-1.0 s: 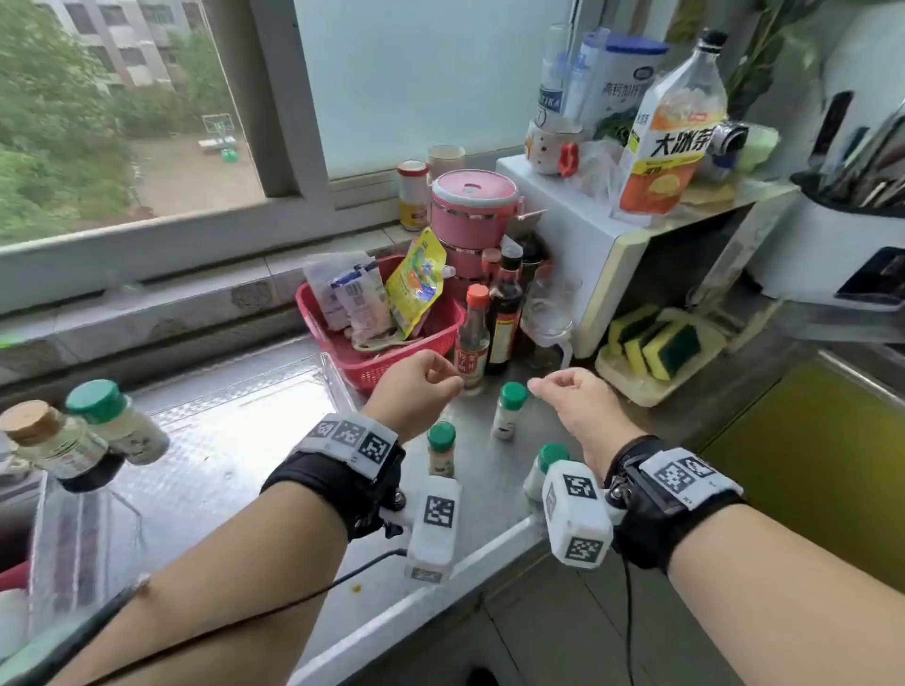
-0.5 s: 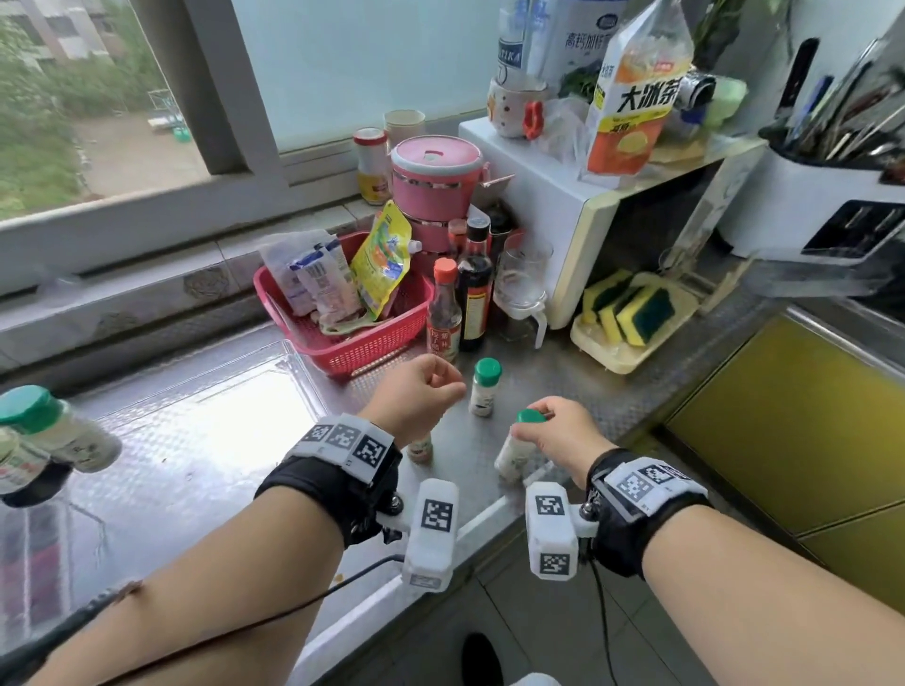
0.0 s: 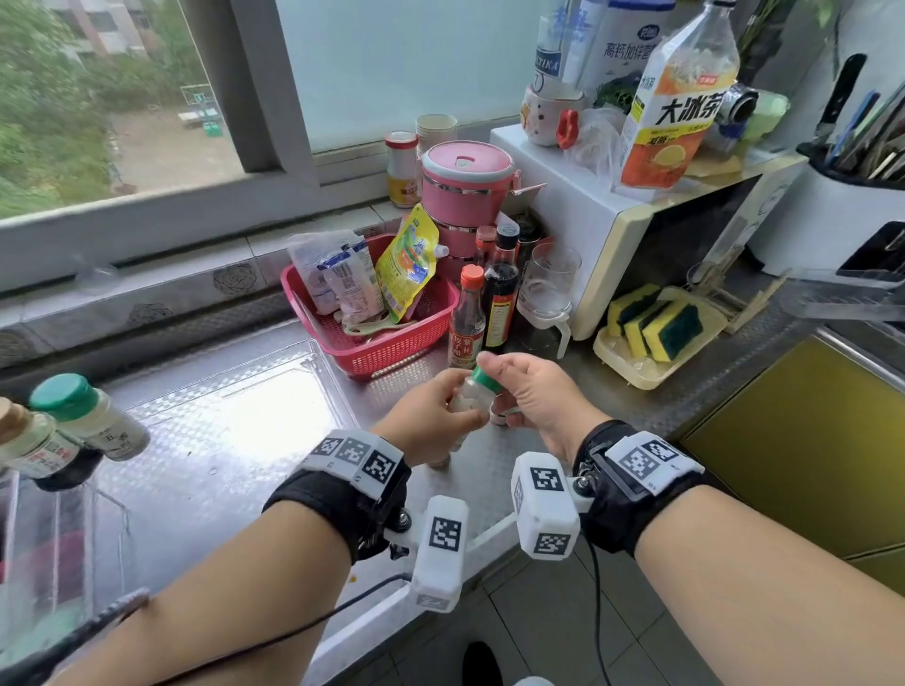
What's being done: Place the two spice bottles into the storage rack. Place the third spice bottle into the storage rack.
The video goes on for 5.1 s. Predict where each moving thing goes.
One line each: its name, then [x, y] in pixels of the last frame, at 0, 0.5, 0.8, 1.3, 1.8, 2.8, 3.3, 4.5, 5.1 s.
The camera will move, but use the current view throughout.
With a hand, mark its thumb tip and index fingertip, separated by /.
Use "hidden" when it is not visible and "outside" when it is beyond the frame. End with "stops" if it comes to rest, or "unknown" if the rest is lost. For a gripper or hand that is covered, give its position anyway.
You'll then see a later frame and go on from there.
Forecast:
green-capped spice bottle with pale contents: [475, 395] [381, 370] [331, 377] [225, 377] [90, 369] [142, 399] stops
green-capped spice bottle with orange-brown contents: [440, 458] [434, 441] [428, 428] [309, 370] [203, 389] [188, 384] stops
green-capped spice bottle with white label: [502, 410] [502, 410] [502, 410] hidden hidden hidden hidden [502, 393] [397, 328]
left hand: [491, 414]/[484, 381] [403, 376]/[393, 347] [353, 378]/[339, 349] [245, 351]/[241, 345] [125, 355]/[84, 329] [150, 379]/[115, 361] [135, 318]/[108, 296] [424, 348]/[423, 345] [409, 369]/[394, 335]
right hand: [480, 351]/[478, 371] [433, 442]/[437, 397] [422, 425]/[427, 402] [310, 344]/[315, 331] [190, 377]/[200, 352] [160, 380]/[167, 352] [168, 387]/[179, 333] [496, 385]/[502, 372] [383, 287]/[385, 305]

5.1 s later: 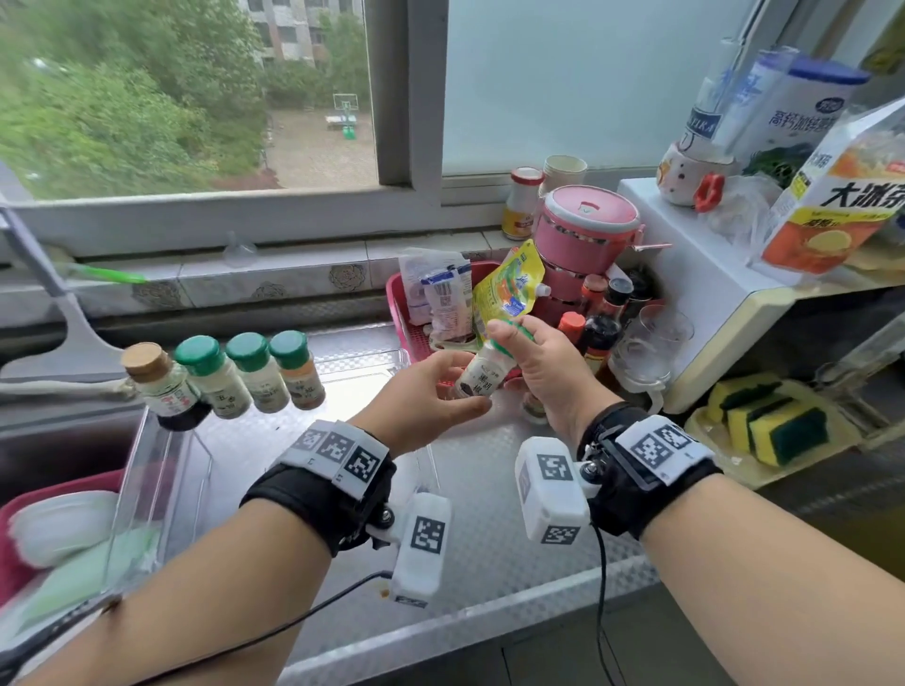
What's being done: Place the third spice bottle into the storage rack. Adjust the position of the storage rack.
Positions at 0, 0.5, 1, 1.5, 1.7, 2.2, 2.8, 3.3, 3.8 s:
green-capped spice bottle with pale contents: [259, 372] [259, 372] [259, 372] [259, 372] [259, 372] [259, 372] [250, 350] [247, 297] [251, 268]
green-capped spice bottle with orange-brown contents: [298, 369] [298, 369] [298, 369] [298, 369] [298, 369] [298, 369] [289, 344] [283, 294] [283, 266]
green-capped spice bottle with white label: [489, 364] [388, 367] [345, 364] [334, 363] [332, 363] [332, 363] [325, 342] [314, 294] [312, 265]
clear plastic storage rack: [276, 446] [276, 446] [276, 446] [276, 446] [276, 446] [283, 451] [281, 427] [283, 367] [287, 336]
left hand: [491, 406]/[483, 368] [395, 411]/[385, 397] [307, 426]/[317, 394] [298, 425]/[309, 397] [275, 423]/[289, 404] [168, 457]/[125, 441] [162, 422]/[135, 411] [169, 355]/[155, 349] [175, 317]/[163, 315]
right hand: [485, 321]/[482, 337] [361, 392]/[372, 374] [320, 384]/[343, 348] [314, 389]/[339, 346] [326, 386]/[359, 343] [373, 405]/[412, 378] [371, 378]/[389, 363] [359, 311]/[366, 316] [363, 275]/[364, 287]

